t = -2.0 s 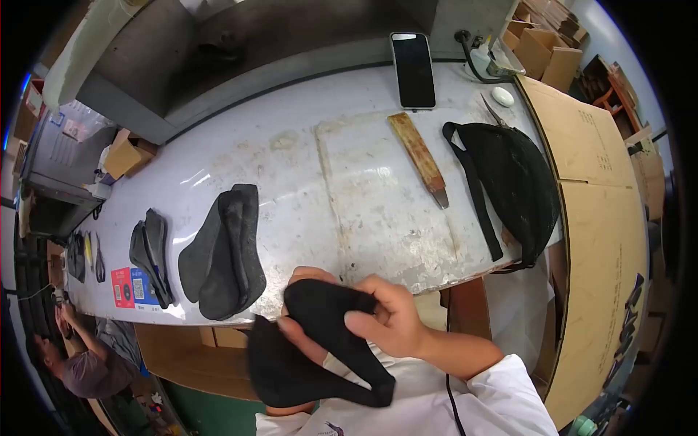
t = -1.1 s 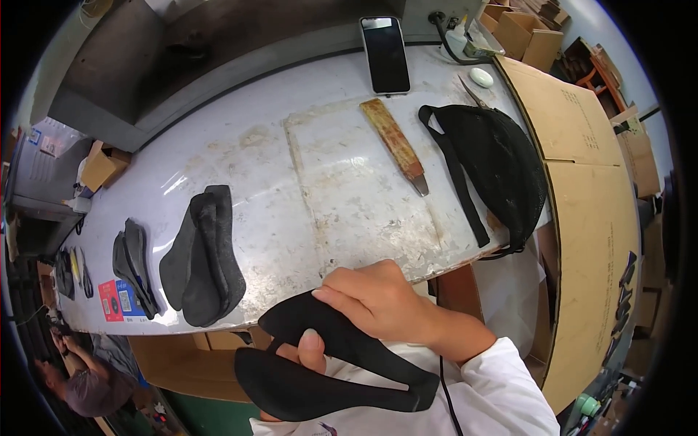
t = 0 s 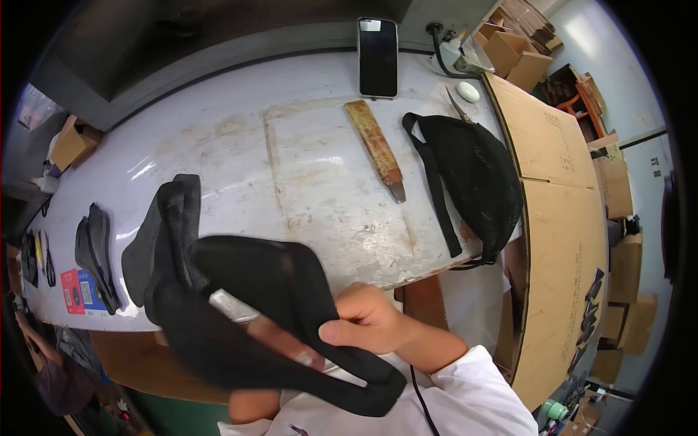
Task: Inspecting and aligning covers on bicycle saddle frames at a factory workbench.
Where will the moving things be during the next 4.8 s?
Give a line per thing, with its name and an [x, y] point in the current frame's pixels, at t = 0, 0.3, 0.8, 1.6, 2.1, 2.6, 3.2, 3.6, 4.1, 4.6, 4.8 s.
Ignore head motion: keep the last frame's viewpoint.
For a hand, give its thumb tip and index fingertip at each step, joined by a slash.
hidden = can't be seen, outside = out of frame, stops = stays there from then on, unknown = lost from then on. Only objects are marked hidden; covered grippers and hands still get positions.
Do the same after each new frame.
black covered bicycle saddle: [267, 316] [230, 281] [202, 310] [305, 339] [328, 350] [329, 349] [340, 340] [346, 339] outside stops
black covered bicycle saddle: [164, 24] [164, 24] [164, 24] [164, 24] [164, 24] [164, 24] [164, 24] [164, 24] [164, 24] [164, 24] [178, 50]
left hand: [288, 371]/[312, 319] [285, 319]/[266, 277] [257, 333]/[233, 295] [262, 306]/[283, 299] [292, 305]/[298, 316] [281, 293]/[289, 291] [303, 299]/[311, 302] [321, 288]/[320, 280] [253, 21]/[244, 9] [183, 50]/[171, 34] [183, 75]/[184, 59]
right hand: [325, 334]/[316, 344] [335, 294]/[328, 272] [312, 320]/[324, 299] [323, 286]/[320, 248] [316, 308]/[312, 260] [318, 291]/[326, 305] [324, 283]/[332, 308] [364, 264]/[353, 273] [400, 258]/[392, 256] [382, 274]/[385, 270] [386, 271]/[385, 267]

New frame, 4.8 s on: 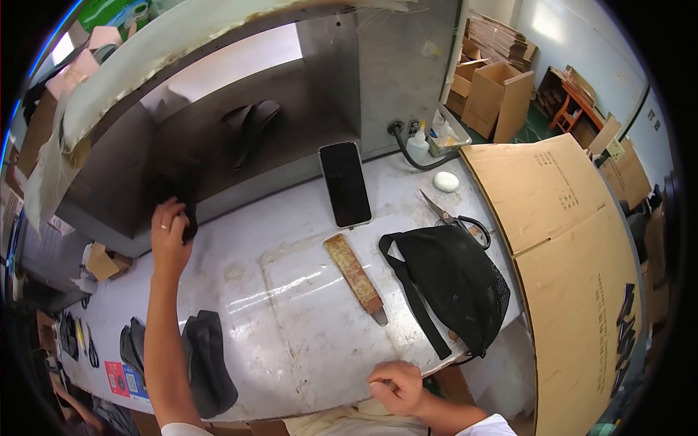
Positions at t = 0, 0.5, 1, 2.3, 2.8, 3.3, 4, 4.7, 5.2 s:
black covered bicycle saddle: [177, 213] [273, 431] outside outside outside outside outside outside outside
left hand: [189, 225]/[185, 215] [252, 409]/[239, 387] outside/[333, 430] [298, 414]/[302, 403] [294, 412]/[291, 402] [284, 410]/[284, 401] [283, 417]/[285, 407] [287, 419]/[290, 409] [287, 418]/[291, 407]
right hand: [372, 384]/[372, 381] [368, 378]/[364, 373] [318, 429]/[341, 428] [310, 412]/[324, 418] outside outside outside outside [302, 432]/[312, 435]

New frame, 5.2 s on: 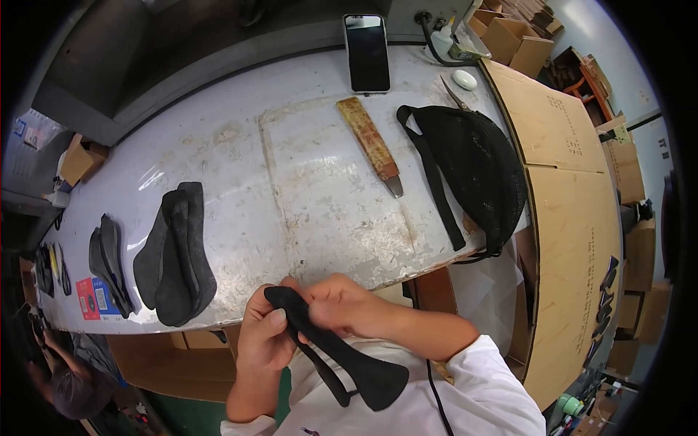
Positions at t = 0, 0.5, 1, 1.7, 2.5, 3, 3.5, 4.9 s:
black covered bicycle saddle: [336, 351] [308, 332] [311, 349] [292, 342] [268, 304] [276, 293] [254, 335] [260, 354]
left hand: [278, 312]/[282, 297] [275, 318]/[283, 329] [291, 323]/[302, 332] [288, 323]/[290, 331] [293, 323]/[284, 291] [299, 330]/[329, 341] [291, 344]/[280, 317] [294, 338]/[300, 313]
right hand: [298, 331]/[309, 336] [314, 332]/[306, 322] [320, 301]/[313, 299] [324, 292]/[317, 257] [310, 322]/[277, 287] [310, 307]/[282, 274] [315, 307]/[308, 235] [314, 303]/[330, 313]

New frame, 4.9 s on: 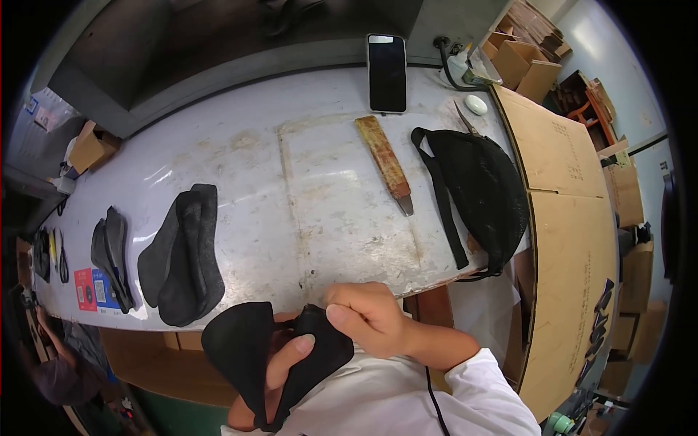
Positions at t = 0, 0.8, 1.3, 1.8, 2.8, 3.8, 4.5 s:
black covered bicycle saddle: [273, 354] [291, 336] [290, 329] [339, 330] [368, 299] [327, 358] [335, 325]
left hand: [306, 341]/[312, 319] [292, 307]/[310, 301] [284, 298]/[297, 293] [229, 304]/[274, 303] [318, 314]/[310, 320] [290, 331]/[306, 339] [301, 310]/[305, 330]
right hand: [331, 309]/[343, 320] [331, 296]/[337, 316] [344, 303]/[337, 323] [391, 285]/[369, 295] [330, 333]/[329, 291] [330, 347]/[311, 291] [335, 328]/[338, 257]

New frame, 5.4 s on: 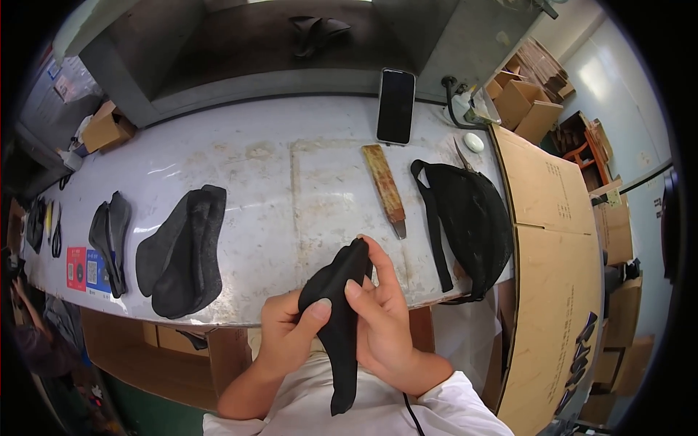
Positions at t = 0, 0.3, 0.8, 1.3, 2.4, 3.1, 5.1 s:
black covered bicycle saddle: [336, 311] [338, 300] [367, 305] [276, 247] [94, 235] [90, 312] hidden
black covered bicycle saddle: [110, 240] [110, 240] [110, 240] [110, 240] [110, 267] [93, 319] hidden
left hand: [327, 306]/[331, 312] [348, 322]/[336, 293] [283, 296]/[306, 310] [243, 304]/[284, 320] [102, 260]/[89, 253] [115, 349]/[105, 348] [223, 321]/[216, 318]
right hand: [353, 285]/[360, 243] [356, 270]/[353, 239] [448, 243]/[401, 260] [307, 350]/[300, 305] [292, 359]/[278, 325] [298, 341]/[287, 315] [591, 330]/[585, 334]

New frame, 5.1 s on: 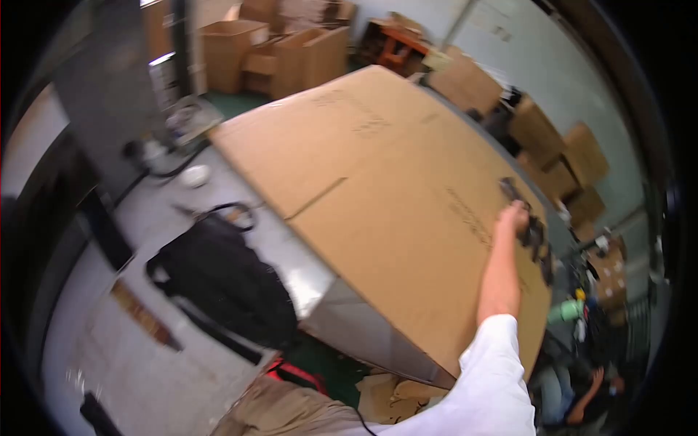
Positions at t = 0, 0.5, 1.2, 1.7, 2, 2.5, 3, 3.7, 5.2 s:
glossy black bare saddle frame: [515, 198] [171, 334] [157, 434] stops
black saddle cover piece: outside outside outside outside hidden hidden outside outside [76, 386]
left hand: outside outside [88, 419]/[77, 417] unknown
right hand: [516, 196]/[513, 204] [254, 322]/[254, 322] [130, 412]/[127, 389] [109, 399]/[104, 402] [109, 401]/[105, 402] unknown

